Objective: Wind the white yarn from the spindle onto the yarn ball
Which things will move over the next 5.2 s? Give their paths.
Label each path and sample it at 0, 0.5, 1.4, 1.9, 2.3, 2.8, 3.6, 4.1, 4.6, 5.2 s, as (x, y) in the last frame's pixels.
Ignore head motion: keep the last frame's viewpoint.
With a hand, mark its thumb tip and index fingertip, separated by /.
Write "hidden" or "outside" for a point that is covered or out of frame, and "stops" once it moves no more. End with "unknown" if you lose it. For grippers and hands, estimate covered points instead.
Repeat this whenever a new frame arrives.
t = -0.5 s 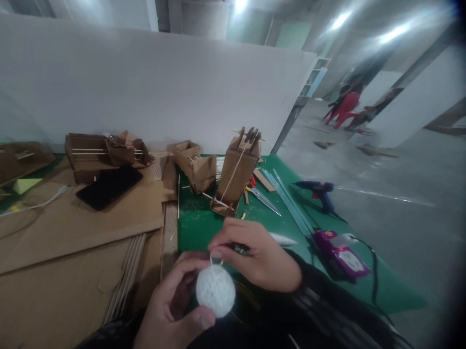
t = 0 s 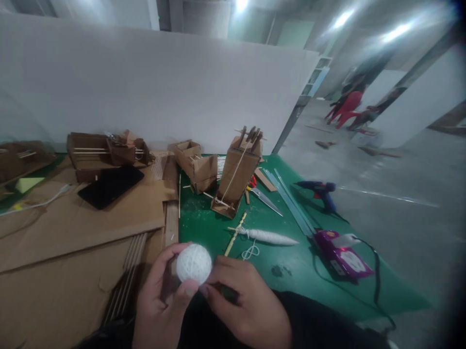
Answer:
white yarn ball: (194, 266) (216, 293) (213, 287) (204, 270) (206, 268) (200, 254) (197, 253) (191, 251) (204, 264) (207, 270)
wooden spindle with white yarn: (266, 237) (266, 237) (266, 237) (266, 237) (263, 236) (258, 234) (252, 233) stops
left hand: (193, 272)/(188, 249) (212, 297)/(209, 262) (212, 289)/(209, 267) (200, 278)/(188, 256) (202, 272)/(198, 250) (195, 263)/(193, 240) (196, 260)/(189, 239) (189, 254)/(185, 237) (199, 270)/(201, 243) (209, 275)/(206, 247)
right hand: (206, 288)/(208, 304) (214, 265)/(211, 272) (220, 281)/(215, 294) (200, 261)/(207, 271) (199, 273)/(208, 286) (202, 282)/(201, 294) (211, 268)/(206, 236) (230, 332)/(239, 348) (229, 245)/(223, 252) (254, 229)/(250, 240)

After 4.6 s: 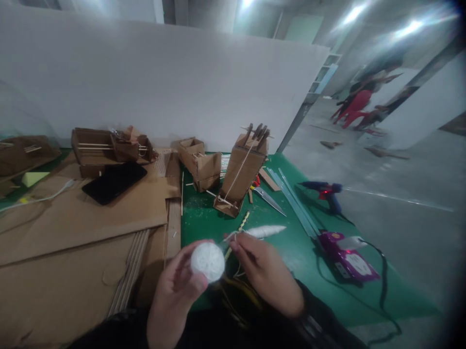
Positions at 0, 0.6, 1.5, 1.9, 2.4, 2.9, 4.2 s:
white yarn ball: (208, 263) (210, 269) (197, 257) (217, 289) (221, 280) (206, 267) (212, 273)
wooden spindle with white yarn: (259, 232) (259, 232) (259, 232) (259, 232) (259, 232) (259, 232) (248, 229)
left hand: (202, 269)/(204, 241) (212, 273)/(209, 246) (191, 264)/(190, 240) (199, 290)/(212, 259) (227, 288)/(222, 260) (196, 270)/(203, 243) (201, 277)/(210, 251)
right hand: (232, 244)/(226, 251) (259, 228)/(254, 240) (227, 256)/(233, 281) (217, 259)/(223, 275) (225, 255)/(235, 274) (206, 277)/(210, 296) (221, 244)/(223, 256)

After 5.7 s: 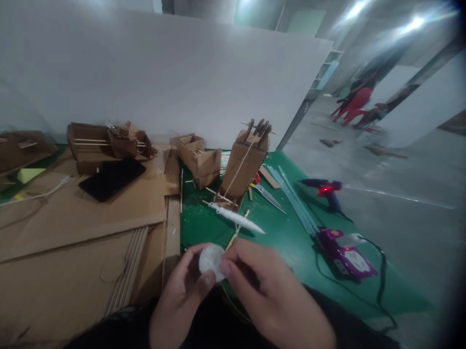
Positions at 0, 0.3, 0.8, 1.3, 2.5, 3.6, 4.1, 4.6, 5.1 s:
white yarn ball: (213, 263) (209, 259) (220, 279) (212, 264) (220, 280) hidden (216, 282) (203, 265) (212, 279)
wooden spindle with white yarn: (237, 218) (233, 217) (230, 219) (223, 219) (224, 227) (219, 233) (222, 237) (225, 235) (229, 227)
left hand: (213, 266)/(215, 249) (205, 263)/(204, 243) (216, 287)/(219, 258) (209, 269)/(206, 240) (224, 296)/(215, 262) unknown
right hand: (223, 257)/(225, 277) (210, 283)/(209, 312) (221, 245)/(223, 260) (217, 299)/(217, 321) (224, 246)/(232, 264) (218, 275)/(216, 285) (224, 256)/(228, 267) (205, 284)/(203, 303) (217, 249)/(221, 262)

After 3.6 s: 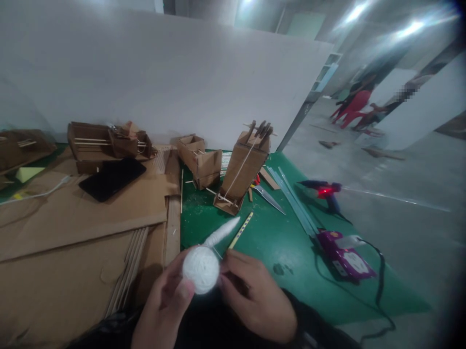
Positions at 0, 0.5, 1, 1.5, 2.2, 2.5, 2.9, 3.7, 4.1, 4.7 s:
white yarn ball: hidden (217, 283) (204, 266) (212, 281) (202, 258) (208, 285) (211, 284) (208, 266) (207, 257) (218, 285)
wooden spindle with white yarn: (220, 235) (222, 238) (226, 236) (230, 228) (229, 237) (235, 230) (237, 225) (214, 229) (204, 229) (202, 239)
right hand: (219, 276)/(216, 287) (224, 257)/(228, 269) (206, 286)/(204, 305) (217, 250)/(221, 264) (205, 282)/(209, 301) (219, 261)/(222, 270) (219, 255)/(222, 268) (219, 246)/(220, 256) (220, 264)/(217, 278) (215, 251)/(216, 262)

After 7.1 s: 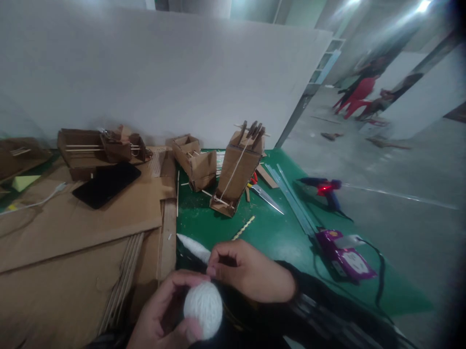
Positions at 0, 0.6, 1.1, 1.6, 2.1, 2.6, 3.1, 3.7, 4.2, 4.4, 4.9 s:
white yarn ball: (202, 310) (193, 271) (196, 287) (211, 291) (194, 267) (205, 292) (195, 272) (201, 283) (196, 285) (202, 300) (195, 279)
wooden spindle with white yarn: (198, 250) (203, 252) (202, 251) (198, 250) (208, 256) (201, 254) (207, 256) (198, 250) (200, 248) (195, 251) (203, 255)
left hand: (200, 315)/(201, 286) (188, 267)/(191, 251) (181, 278)/(194, 259) (215, 298)/(207, 276) (184, 270)/(186, 249) (205, 293)/(202, 269) (185, 269)/(188, 256) (203, 283)/(196, 261) (184, 286)/(194, 260) (199, 303)/(200, 273) (192, 278)/(193, 261)
right hand: (206, 268)/(211, 279) (206, 308)/(209, 321) (212, 284)/(211, 289) (210, 260)/(215, 270) (197, 298)/(197, 318) (213, 250)/(216, 264) (194, 308)/(193, 332) (209, 256)/(212, 272) (192, 289)/(195, 307) (209, 257)/(210, 269) (200, 323)/(207, 347)

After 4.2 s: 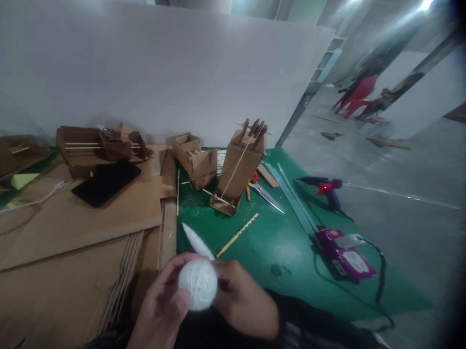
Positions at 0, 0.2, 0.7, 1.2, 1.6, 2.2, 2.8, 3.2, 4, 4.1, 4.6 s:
white yarn ball: (197, 284) (204, 299) (196, 278) (195, 282) (194, 285) (196, 279) (201, 292) (193, 275) (210, 292) (209, 289) (194, 279)
left hand: (186, 285)/(195, 259) (201, 303)/(202, 272) (194, 277)/(194, 260) unknown
right hand: (193, 288)/(197, 306) (211, 256)/(211, 268) (201, 322)/(209, 346) (212, 258)/(216, 276) (196, 316)/(203, 343) (205, 311)/(208, 332) (211, 258)/(214, 277) (195, 312)/(203, 335) (213, 257)/(218, 271) (214, 262)/(218, 276) (201, 278)/(207, 296)

